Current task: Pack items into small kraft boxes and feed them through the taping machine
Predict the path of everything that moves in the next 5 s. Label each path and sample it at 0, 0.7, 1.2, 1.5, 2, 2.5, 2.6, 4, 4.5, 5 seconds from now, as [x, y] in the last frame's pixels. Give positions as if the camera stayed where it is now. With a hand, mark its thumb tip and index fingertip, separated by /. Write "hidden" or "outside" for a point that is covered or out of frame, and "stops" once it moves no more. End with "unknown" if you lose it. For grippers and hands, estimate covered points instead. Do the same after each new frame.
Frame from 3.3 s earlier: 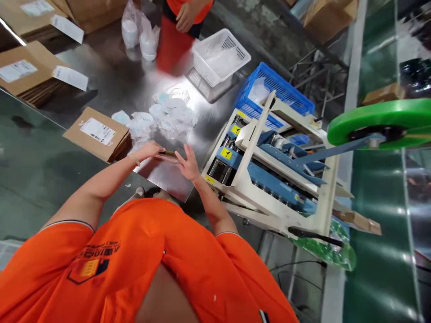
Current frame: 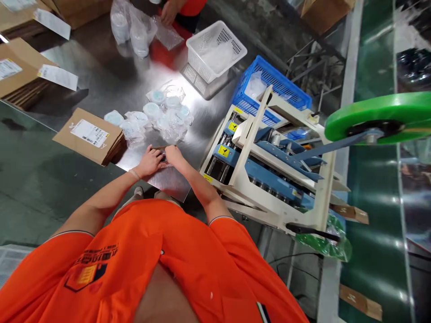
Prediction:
small kraft box with label: [162, 157] [164, 162] [166, 157] [164, 161] [173, 153] [225, 136] [229, 136] hidden [350, 212] [350, 212]
small kraft box with label: [88, 135] [88, 135] [88, 135] [88, 135] [88, 135] [88, 135] [88, 135] [168, 159] [165, 159] [164, 159]
left hand: [165, 164]/[165, 161] [157, 160]/[155, 153] [163, 159]/[161, 153] [160, 159]/[162, 152] [173, 163]/[165, 147] [223, 143]/[225, 128] [232, 147]/[232, 126] [158, 156]/[161, 154] [171, 150]/[169, 155] [158, 166]/[157, 163]
right hand: [162, 149]/[163, 151] [172, 166]/[167, 166] [168, 165]/[174, 141] [169, 162]/[167, 150] [184, 162]/[190, 155] [182, 168]/[186, 161] [183, 168]/[185, 162] [175, 157]/[174, 160] [164, 174]/[161, 165] [162, 159]/[159, 165]

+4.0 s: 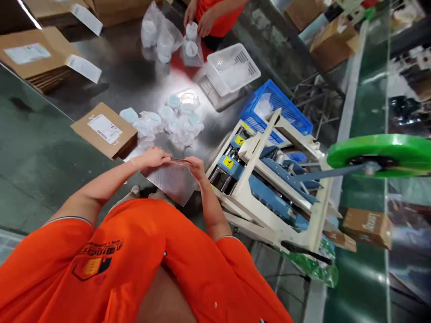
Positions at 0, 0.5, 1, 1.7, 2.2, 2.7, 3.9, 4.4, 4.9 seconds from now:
small kraft box with label: [176, 161] [173, 161] [174, 161] [170, 155] [174, 163] stops
bagged white and blue disc: [181, 135] [181, 135] [181, 135] [181, 135] [181, 135] [180, 139] hidden [174, 164] [172, 161]
left hand: [169, 158]/[170, 156] [181, 154]/[177, 158] [167, 168]/[165, 164] [168, 158]/[153, 144] [166, 170]/[171, 154] [171, 170]/[170, 152] [175, 170]/[171, 166] [175, 171]/[174, 164] [170, 165]/[170, 157]
right hand: [183, 161]/[182, 163] [170, 176]/[168, 167] [173, 161]/[167, 166] [168, 159]/[176, 149] [192, 124]/[193, 117] [188, 139]/[191, 130] [165, 158]/[167, 158] [174, 166]/[173, 168] [177, 165]/[177, 157]

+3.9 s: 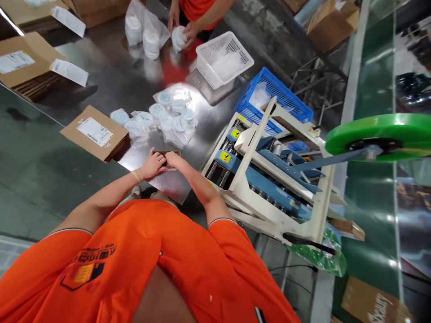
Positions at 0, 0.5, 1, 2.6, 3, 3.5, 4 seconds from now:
small kraft box with label: [95, 132] [95, 132] [95, 132] [96, 131] [105, 130] [169, 159] [180, 153]
left hand: [169, 169]/[165, 166] [169, 170]/[169, 162] [163, 165]/[164, 156] [118, 150]/[106, 142] [116, 159]/[107, 150] [165, 157]/[162, 162] [192, 143]/[187, 145]
right hand: [159, 157]/[161, 157] [168, 165]/[168, 167] [172, 164]/[172, 156] [158, 144]/[154, 139] [134, 125]/[134, 123] [174, 159]/[172, 154] [173, 163]/[169, 159]

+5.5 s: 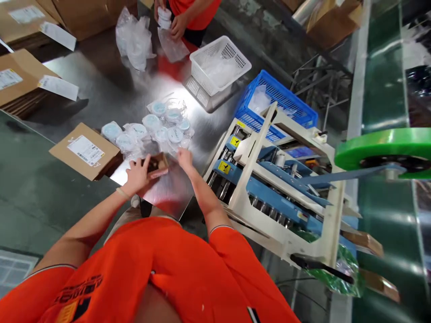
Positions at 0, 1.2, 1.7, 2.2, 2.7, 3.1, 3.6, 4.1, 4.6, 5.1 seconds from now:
small kraft box with label: [156, 166] [170, 178] [170, 179] [168, 176] [179, 171] [233, 148] hidden hidden hidden hidden
small kraft box with label: [85, 151] [85, 151] [85, 151] [85, 151] [85, 151] [85, 151] [85, 151] [87, 153] [157, 172] [162, 171]
bagged white and blue disc: [170, 145] hidden [170, 178] [170, 172] hidden hidden hidden hidden hidden hidden
left hand: [155, 176]/[147, 157] [171, 181]/[168, 174] [170, 182]/[172, 171] [167, 175]/[166, 166] [174, 181]/[168, 161] [217, 157]/[219, 141] [168, 161]/[166, 147] [99, 176]/[92, 172] [143, 167]/[144, 156] [171, 161]/[164, 165]

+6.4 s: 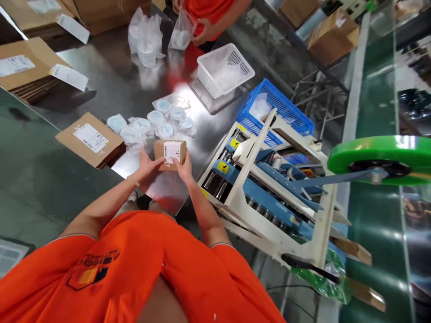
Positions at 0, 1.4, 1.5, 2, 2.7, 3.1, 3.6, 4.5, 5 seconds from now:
small kraft box with label: [170, 153] [171, 163] [168, 163] [168, 165] [166, 165] [188, 149] [244, 146] hidden hidden
small kraft box with label: [90, 139] [90, 139] [90, 139] [90, 139] [90, 139] [90, 139] [90, 139] [92, 139] [166, 166]
bagged white and blue disc: [166, 131] hidden hidden [170, 164] hidden hidden hidden hidden hidden
left hand: [165, 158]/[155, 144] [169, 168]/[166, 159] [168, 169]/[167, 163] [168, 170]/[170, 159] [164, 159]/[164, 152] [177, 161]/[174, 145] [229, 166]/[235, 148] [106, 162]/[98, 159] [159, 162]/[155, 164]
right hand: [166, 160]/[173, 150] [164, 162]/[162, 160] [167, 161]/[166, 160] [172, 165]/[170, 165] [174, 167]/[172, 156] [180, 168]/[189, 160] [183, 172]/[185, 168] [117, 137]/[117, 134] [175, 164]/[172, 163]

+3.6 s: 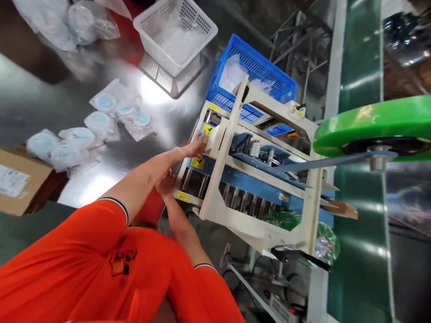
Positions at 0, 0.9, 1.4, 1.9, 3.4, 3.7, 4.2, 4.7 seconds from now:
small kraft box with label: [210, 137] hidden hidden hidden hidden hidden [337, 238] [337, 238]
small kraft box with label: [17, 181] [6, 180] [119, 188] [119, 183] [108, 182] [110, 182] [128, 180] [126, 183]
bagged white and blue disc: [100, 125] [100, 125] [100, 125] [100, 125] [100, 125] [103, 126] [129, 151] [128, 164]
left hand: [203, 159]/[206, 136] [44, 200]/[33, 199] [105, 187]/[107, 187] unknown
right hand: [155, 177]/[158, 171] [46, 166]/[45, 161] [134, 179]/[131, 178] [113, 197]/[108, 191] [111, 134]/[111, 138] [98, 124]/[92, 114] [135, 161]/[128, 155] unknown

